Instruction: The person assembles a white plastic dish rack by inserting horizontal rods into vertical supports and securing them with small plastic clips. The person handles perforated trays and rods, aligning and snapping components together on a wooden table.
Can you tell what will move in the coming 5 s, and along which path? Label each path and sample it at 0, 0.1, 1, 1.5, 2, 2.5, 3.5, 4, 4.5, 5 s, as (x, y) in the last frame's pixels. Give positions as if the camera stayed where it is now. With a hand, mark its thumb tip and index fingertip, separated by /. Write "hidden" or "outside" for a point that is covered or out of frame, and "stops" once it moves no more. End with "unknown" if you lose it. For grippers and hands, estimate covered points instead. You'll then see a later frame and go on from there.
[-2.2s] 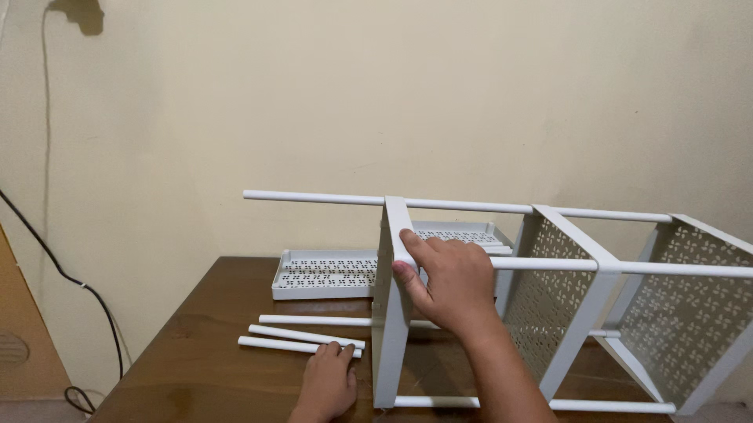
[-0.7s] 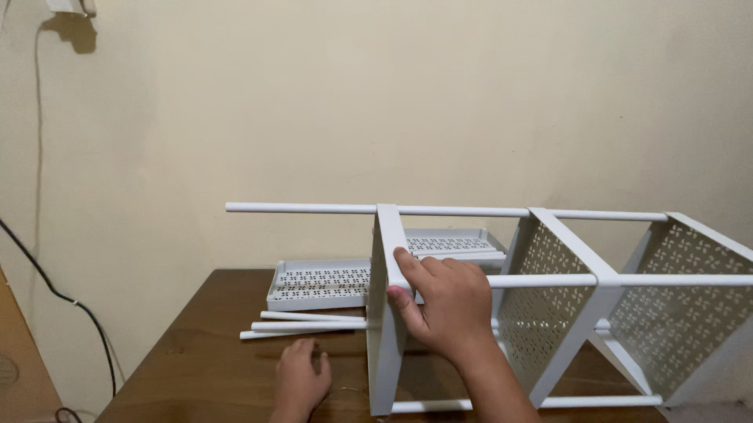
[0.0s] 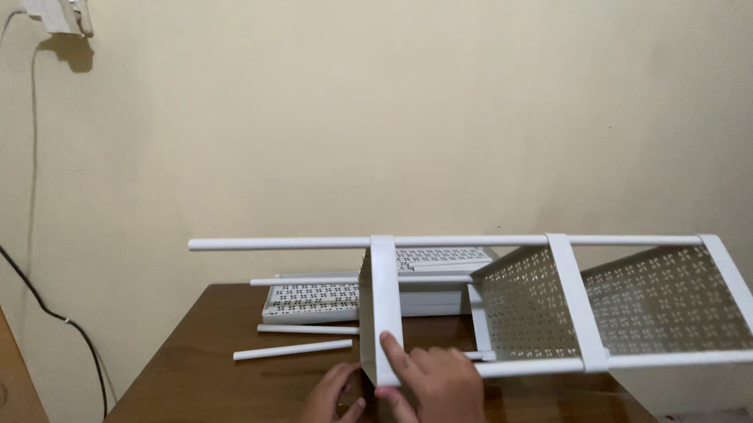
white plastic tiered rack: (541, 311) (549, 329) (542, 355) stops
white plastic rod: (280, 243) (279, 260) (275, 386) (275, 386) (266, 391) (270, 387) (268, 385) (268, 386) (267, 394) (269, 396)
left hand: (361, 402)/(360, 363) (364, 408)/(361, 369) outside/(374, 407) outside/(367, 419) (353, 399)/(343, 384) (369, 392)/(355, 388) (363, 388)/(355, 389) (368, 386)/(361, 380) (369, 391)/(355, 399) (368, 402)/(358, 391)
right hand: (380, 393)/(389, 336) (385, 415)/(392, 365) outside outside (382, 390)/(386, 359) (374, 382)/(379, 344) (376, 381)/(379, 343) (376, 385)/(377, 347) (379, 397)/(379, 353) (380, 403)/(383, 357)

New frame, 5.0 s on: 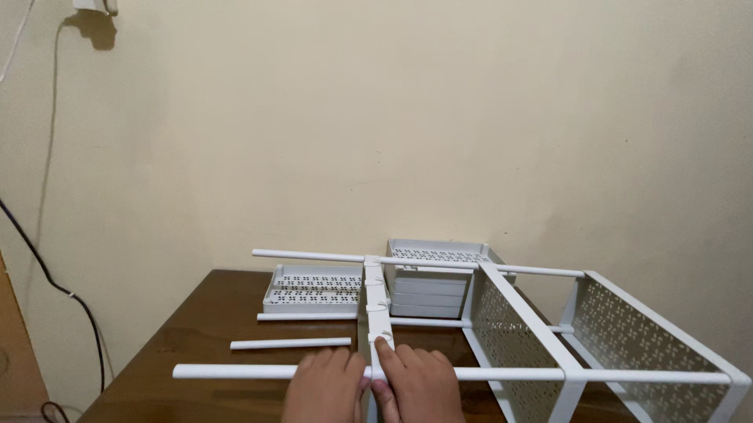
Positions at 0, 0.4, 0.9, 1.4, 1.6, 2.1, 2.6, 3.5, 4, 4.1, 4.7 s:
white plastic rod: (271, 371) (273, 367) (276, 361) (270, 368) (271, 371) (273, 369) (267, 371) (292, 372) (285, 372) (283, 371) (290, 357)
left hand: (365, 383)/(356, 371) (359, 386)/(351, 369) (365, 385)/(353, 384) (357, 387)/(356, 375) (358, 382)/(354, 371) (366, 382)/(353, 376) (355, 383)/(344, 374) (326, 399)/(341, 380) (332, 390)/(336, 378) (331, 389)/(335, 377) (331, 393)/(314, 368)

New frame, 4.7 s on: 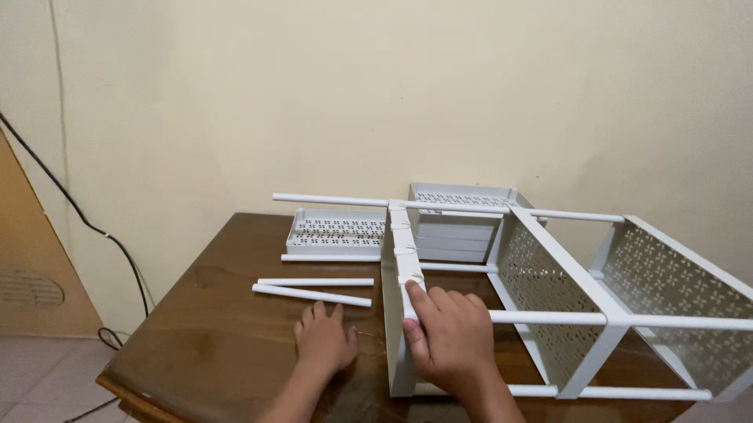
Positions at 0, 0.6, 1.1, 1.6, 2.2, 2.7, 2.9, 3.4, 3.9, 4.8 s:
white plastic rod: (315, 282) (316, 270) (329, 261) stops
white plastic rod: (312, 295) (311, 281) (328, 266) stops
left hand: (351, 332)/(334, 308) (341, 295)/(322, 273) (350, 298)/(346, 277) (348, 301)/(346, 282) (395, 293)/(399, 282) (397, 279)/(409, 285) (397, 274)/(401, 290) (363, 215)/(361, 205) (357, 220)/(365, 191) (354, 209)/(360, 205)
right hand: (406, 322)/(410, 284) (411, 324)/(413, 286) (410, 321)/(413, 283) (407, 323)/(412, 285) (409, 330)/(413, 287) (409, 267)/(412, 245) (396, 221)/(397, 210) (395, 215)/(405, 206) (397, 219)/(400, 214) (407, 224)/(404, 210)

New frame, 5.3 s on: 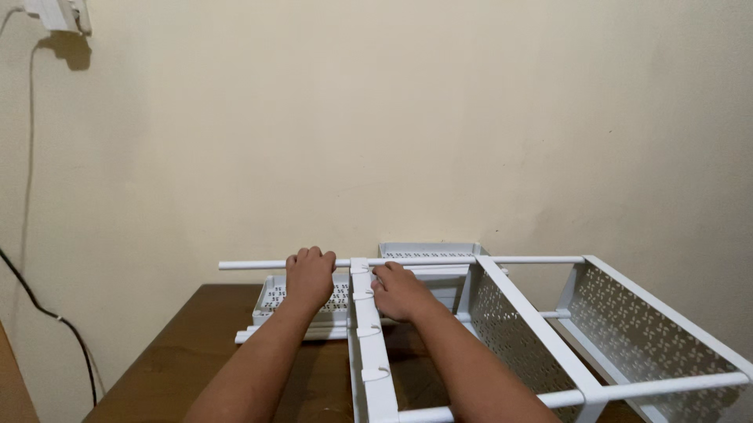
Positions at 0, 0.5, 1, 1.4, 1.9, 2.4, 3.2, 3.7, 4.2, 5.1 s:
white plastic tiered rack: (527, 352) (531, 345) (532, 340) (528, 335) (527, 333) (526, 325) (524, 316) stops
white plastic rod: (285, 264) (282, 259) (280, 253) (281, 243) (278, 241) (276, 234) (272, 229) (272, 227) stops
left hand: (325, 271)/(331, 269) (327, 263)/(329, 261) (327, 254)/(330, 250) (328, 245)/(330, 241) (327, 242)/(329, 237) (343, 241)/(330, 236) (337, 236)/(338, 237) (336, 234)/(338, 233) (338, 224)/(337, 224) (330, 228)/(339, 226)
right hand: (375, 284)/(375, 273) (369, 274)/(376, 256) (363, 270)/(379, 245) (364, 264)/(381, 237) (365, 263)/(381, 234) (365, 261)/(383, 231) (366, 259)/(386, 228) (367, 259)/(386, 227) (368, 255)/(387, 219) (369, 263)/(390, 223)

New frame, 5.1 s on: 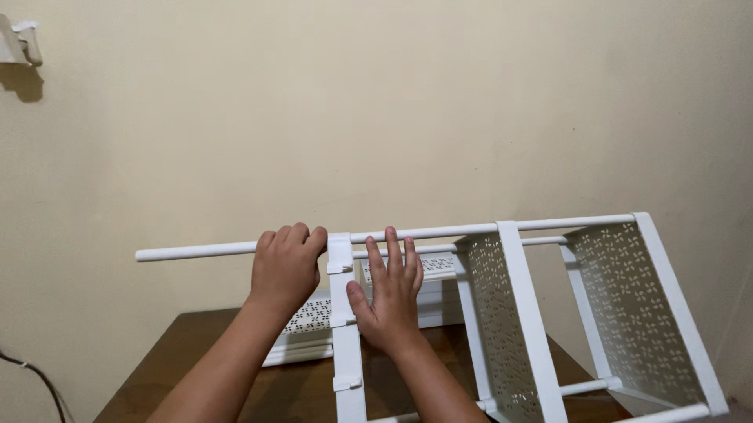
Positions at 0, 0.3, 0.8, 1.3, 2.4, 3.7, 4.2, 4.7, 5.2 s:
white plastic tiered rack: (518, 323) (522, 332) (516, 356) (516, 343) (510, 351) (505, 346) (511, 342) stops
white plastic rod: (233, 248) (229, 262) (213, 300) (234, 322) (231, 336) stops
left hand: (308, 251)/(317, 247) (307, 261)/(320, 256) (304, 294)/(316, 283) (319, 322)/(319, 315) (323, 329)/(319, 337) (329, 329)/(325, 332) (331, 330)/(323, 337) (334, 325)/(326, 329) (334, 332)/(320, 329)
right hand: (351, 284)/(370, 240) (355, 298)/(375, 251) (351, 337)/(374, 285) (345, 356)/(356, 298) (329, 321)/(361, 319) (334, 324)/(359, 314) (340, 322)/(358, 314) stops

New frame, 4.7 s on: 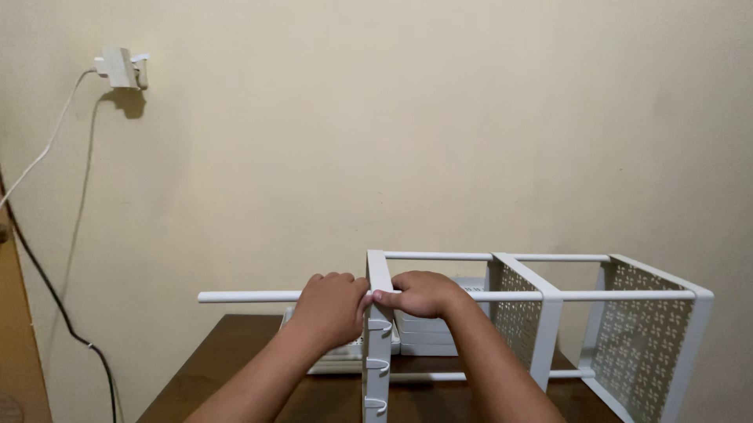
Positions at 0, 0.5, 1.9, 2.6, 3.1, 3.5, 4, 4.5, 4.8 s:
white plastic rod: (282, 296) (281, 294) (283, 300) (283, 369) outside (298, 415) (299, 410) (304, 391) (309, 381)
left hand: (368, 299)/(360, 303) (367, 306)/(355, 303) (367, 308)/(360, 310) (340, 390)/(356, 361) outside outside/(313, 398) outside/(312, 413) outside/(321, 402) outside/(324, 405)
right hand: (372, 296)/(386, 299) (374, 298)/(385, 300) (371, 299)/(397, 307) (370, 368)/(383, 338) outside outside outside stops

